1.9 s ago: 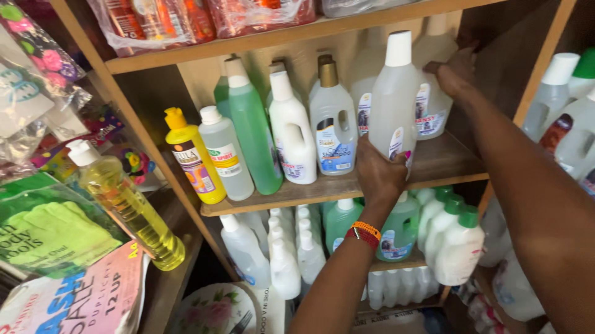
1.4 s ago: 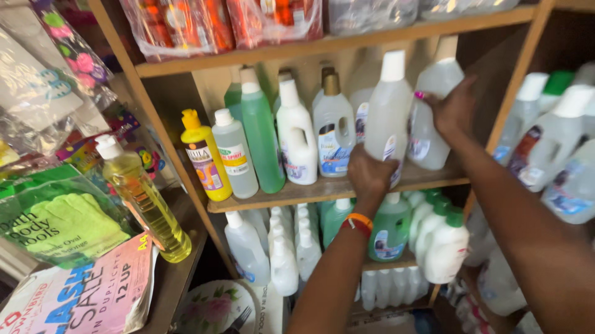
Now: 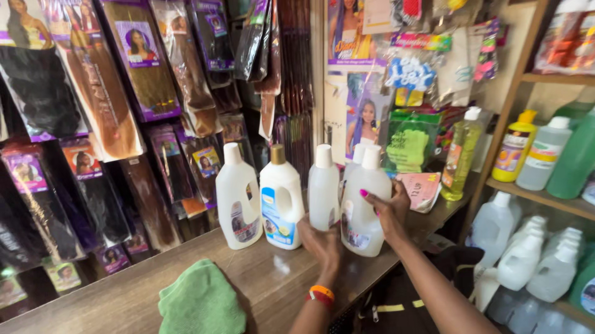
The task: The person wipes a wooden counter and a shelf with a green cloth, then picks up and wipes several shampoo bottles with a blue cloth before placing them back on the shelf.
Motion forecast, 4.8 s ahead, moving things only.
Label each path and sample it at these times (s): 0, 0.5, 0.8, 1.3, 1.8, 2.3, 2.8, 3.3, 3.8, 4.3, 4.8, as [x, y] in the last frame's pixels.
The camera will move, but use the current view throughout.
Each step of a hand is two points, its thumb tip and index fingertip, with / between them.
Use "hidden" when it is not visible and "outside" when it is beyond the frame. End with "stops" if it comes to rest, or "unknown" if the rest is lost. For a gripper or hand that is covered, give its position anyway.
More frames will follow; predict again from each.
opaque white bottle with white cap: outside outside outside outside outside outside outside [411, 200] [270, 221] [275, 224] [275, 224]
clear shampoo bottle with gold cap and blue label: outside outside outside outside outside outside outside [453, 202] [310, 229] stops
left hand: [332, 219]/[313, 211] [379, 217]/[346, 208] [481, 212]/[454, 189] [468, 182]/[449, 165] [594, 200]/[592, 186] outside outside [423, 226]/[400, 221] [288, 242]/[273, 240] [356, 221]/[329, 211] outside/[582, 206]
right hand: [362, 189]/[377, 178] [372, 187]/[383, 178] [465, 199]/[472, 189] [482, 167]/[487, 161] outside outside outside [445, 237]/[451, 224] [309, 255]/[321, 238] [353, 254]/[363, 235] outside

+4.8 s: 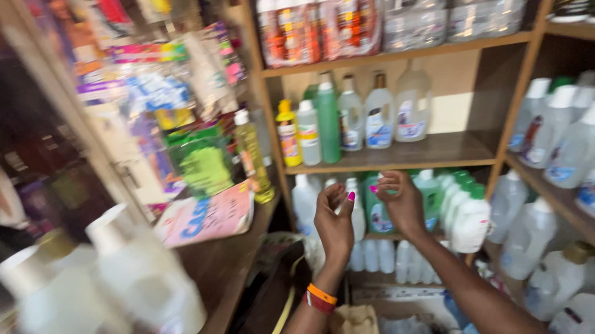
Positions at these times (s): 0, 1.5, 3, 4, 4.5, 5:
clear shampoo bottle with gold cap and blue label: [378, 114] [387, 114] outside outside stops
large clear shampoo jug with white cap: [413, 104] [418, 110] outside outside stops
left hand: [350, 198]/[338, 189] [391, 147]/[376, 141] outside unknown
right hand: [378, 191]/[385, 175] [408, 137]/[430, 125] outside outside [346, 227]/[342, 217] [436, 157]/[438, 153]

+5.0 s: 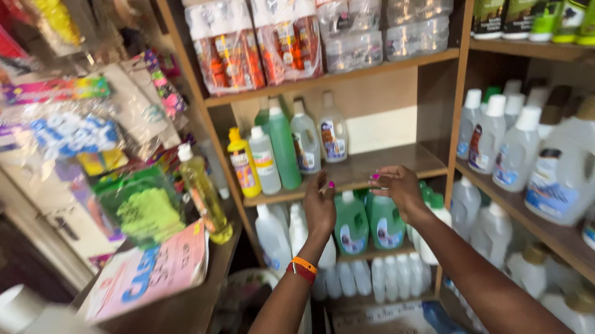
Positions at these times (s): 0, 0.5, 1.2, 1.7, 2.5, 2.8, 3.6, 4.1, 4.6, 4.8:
small clear bottle with white cap: [305, 139] [301, 130] [318, 131] [296, 168] outside hidden hidden hidden hidden hidden
clear bottle with purple and orange label: [333, 130] [333, 130] [332, 129] [347, 149] outside hidden outside stops
left hand: [330, 187]/[321, 172] [325, 141]/[308, 129] [318, 151]/[312, 145] [299, 176]/[289, 173] unknown
right hand: [379, 177]/[381, 172] [339, 144]/[355, 127] [330, 149]/[345, 141] [351, 176]/[359, 159] outside outside outside [328, 286]/[338, 254] [337, 181]/[340, 170] [333, 169]/[337, 162]

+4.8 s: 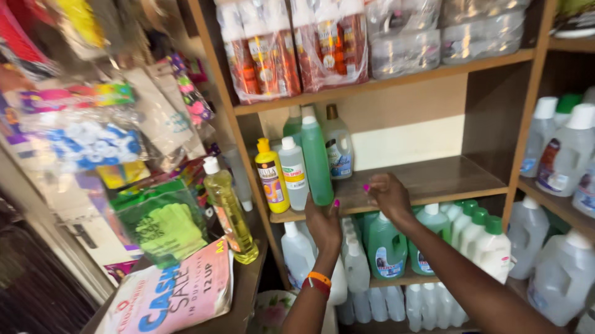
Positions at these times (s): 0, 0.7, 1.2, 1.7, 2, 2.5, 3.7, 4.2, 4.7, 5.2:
green shampoo bottle with white cap: [316, 160] [308, 151] [336, 181] outside hidden hidden hidden hidden hidden hidden
clear shampoo bottle with gold cap and blue label: [337, 144] [330, 141] [375, 174] [488, 301] hidden hidden hidden hidden hidden hidden
left hand: [336, 203]/[310, 192] [329, 180]/[299, 176] [353, 210]/[322, 200] outside unknown
right hand: [371, 190]/[375, 181] [328, 164]/[344, 152] [374, 202]/[382, 185] [453, 310]/[454, 265] outside unknown

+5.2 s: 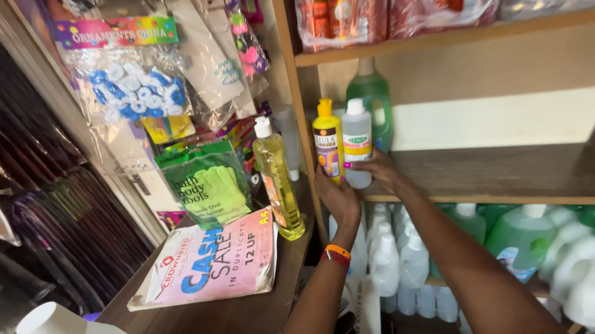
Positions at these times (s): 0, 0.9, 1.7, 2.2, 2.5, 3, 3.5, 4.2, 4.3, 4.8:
yellow bottle with purple label: [327, 142] [372, 169] hidden hidden hidden hidden hidden hidden hidden hidden
clear surgical spirit bottle: [357, 145] [418, 182] hidden hidden hidden hidden hidden hidden hidden hidden
left hand: [341, 180]/[317, 165] [382, 202]/[367, 178] unknown
right hand: [350, 165]/[350, 147] [398, 207]/[399, 184] unknown

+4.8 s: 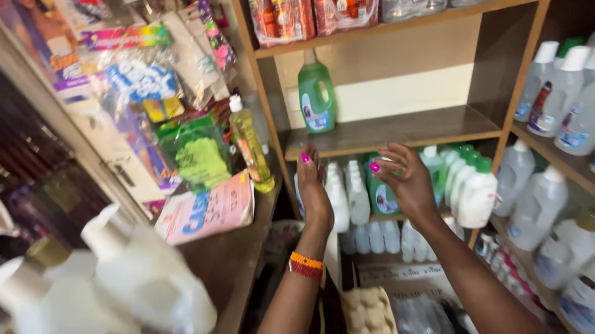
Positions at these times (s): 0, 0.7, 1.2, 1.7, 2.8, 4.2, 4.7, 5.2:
green shampoo bottle with white cap: [316, 93] [313, 91] [335, 112] [295, 176] [145, 272] hidden hidden hidden
left hand: [307, 159]/[306, 146] [318, 110]/[308, 108] [345, 139]/[326, 135] [318, 216]/[277, 203] outside unknown
right hand: [379, 170]/[389, 145] [327, 85]/[332, 82] [350, 107]/[351, 110] [314, 164]/[310, 150] outside/[188, 304] unknown

